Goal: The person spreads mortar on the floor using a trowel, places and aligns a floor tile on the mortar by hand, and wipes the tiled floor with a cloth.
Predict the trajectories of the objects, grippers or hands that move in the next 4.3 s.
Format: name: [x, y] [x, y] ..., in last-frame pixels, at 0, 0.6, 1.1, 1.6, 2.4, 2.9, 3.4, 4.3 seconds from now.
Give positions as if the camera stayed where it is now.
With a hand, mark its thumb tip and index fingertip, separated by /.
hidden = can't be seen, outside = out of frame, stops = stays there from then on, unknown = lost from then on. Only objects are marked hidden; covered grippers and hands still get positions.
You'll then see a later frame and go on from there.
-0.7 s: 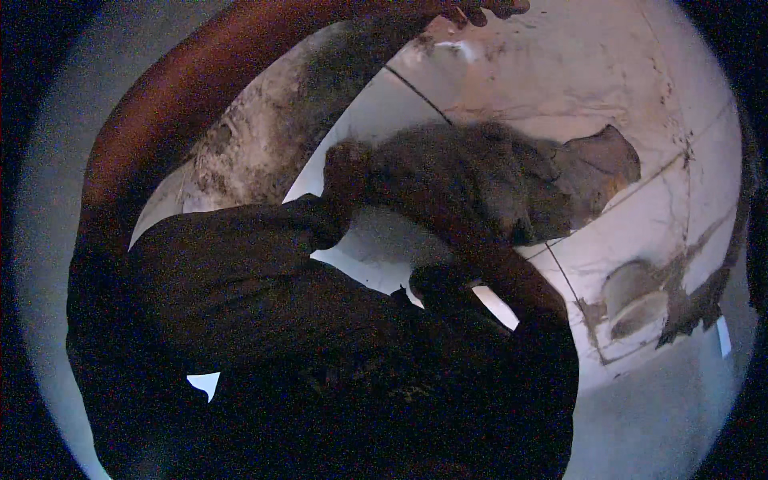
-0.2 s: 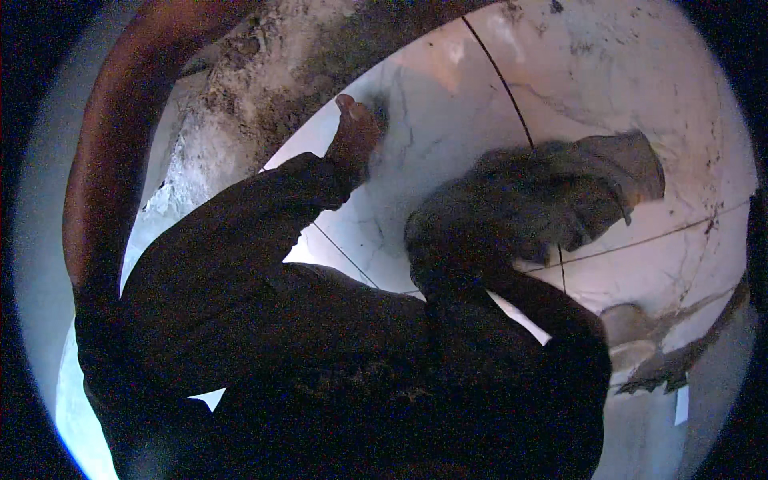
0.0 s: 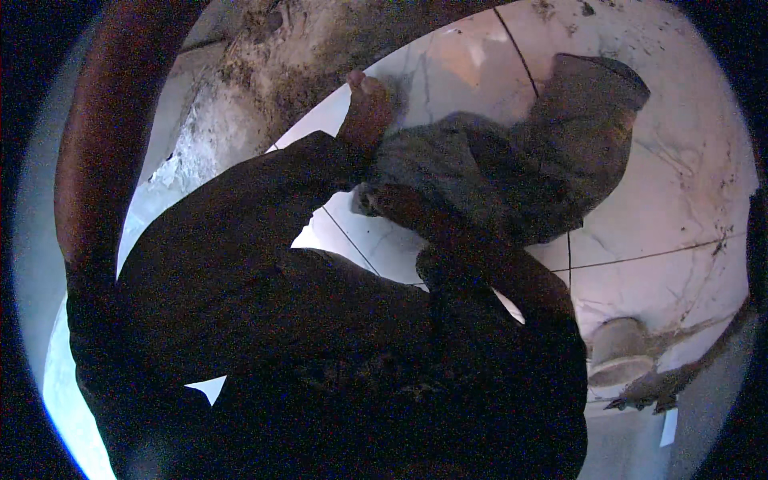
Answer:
gray cloth: [522, 168] [481, 155] [657, 97] [712, 116] [623, 93] [668, 71] [722, 178] hidden
left hand: [375, 100]/[394, 95] outside [403, 99]/[406, 91] [434, 107]/[444, 51] outside [464, 27]/[469, 37] [534, 17]/[536, 22] outside
right hand: [424, 204]/[421, 184] [444, 222]/[443, 202] [546, 31]/[560, 14] [639, 31]/[653, 21] [518, 122]/[518, 97] [591, 31]/[608, 23] [739, 307]/[748, 289] unknown

